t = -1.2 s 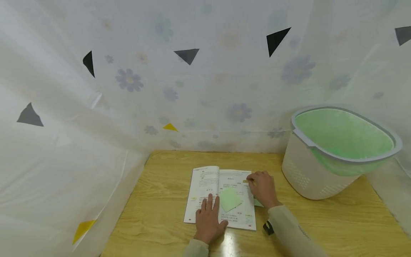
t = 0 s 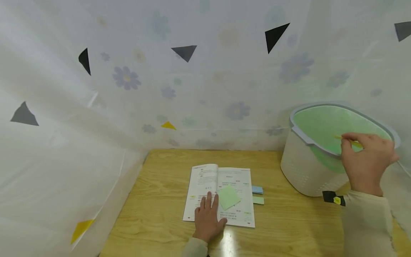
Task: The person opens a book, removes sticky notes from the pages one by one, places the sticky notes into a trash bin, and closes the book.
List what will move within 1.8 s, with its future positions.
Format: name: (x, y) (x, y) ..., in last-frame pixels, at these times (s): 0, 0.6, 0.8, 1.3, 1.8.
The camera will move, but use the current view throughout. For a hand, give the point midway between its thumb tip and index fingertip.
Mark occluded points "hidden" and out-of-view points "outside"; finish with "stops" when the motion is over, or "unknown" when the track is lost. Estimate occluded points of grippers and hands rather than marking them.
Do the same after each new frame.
right hand: (349, 134) (350, 134) (352, 134) (345, 137) (304, 151)

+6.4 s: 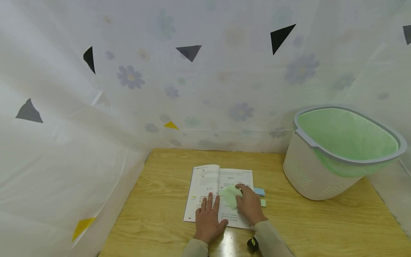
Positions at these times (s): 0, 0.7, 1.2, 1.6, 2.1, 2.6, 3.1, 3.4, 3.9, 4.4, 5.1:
square green sticky note: (232, 196) (259, 178) (319, 147) (360, 135) (355, 137) (356, 139) (343, 147) hidden hidden hidden hidden
right hand: (238, 190) (269, 174) (334, 145) (377, 131) (372, 133) (373, 134) (368, 135) (372, 135) (357, 146) (318, 156) (275, 175)

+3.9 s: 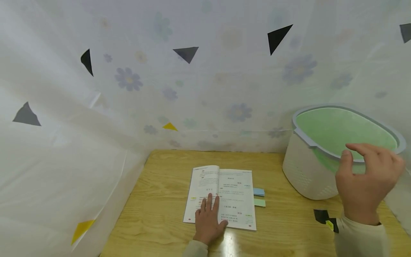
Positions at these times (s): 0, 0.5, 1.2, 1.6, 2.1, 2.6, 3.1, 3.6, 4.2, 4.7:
right hand: (355, 146) (316, 156) (274, 175) (257, 186) (255, 188) (255, 190) (254, 189) (252, 184) (225, 195) (220, 202)

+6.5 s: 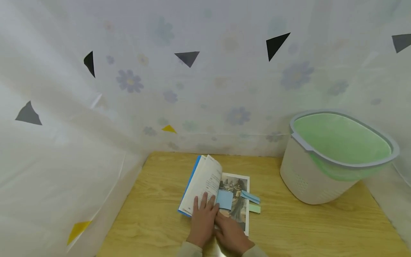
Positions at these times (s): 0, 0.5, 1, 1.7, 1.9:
right hand: (213, 219) (217, 223) (214, 224) (224, 202) (225, 202)

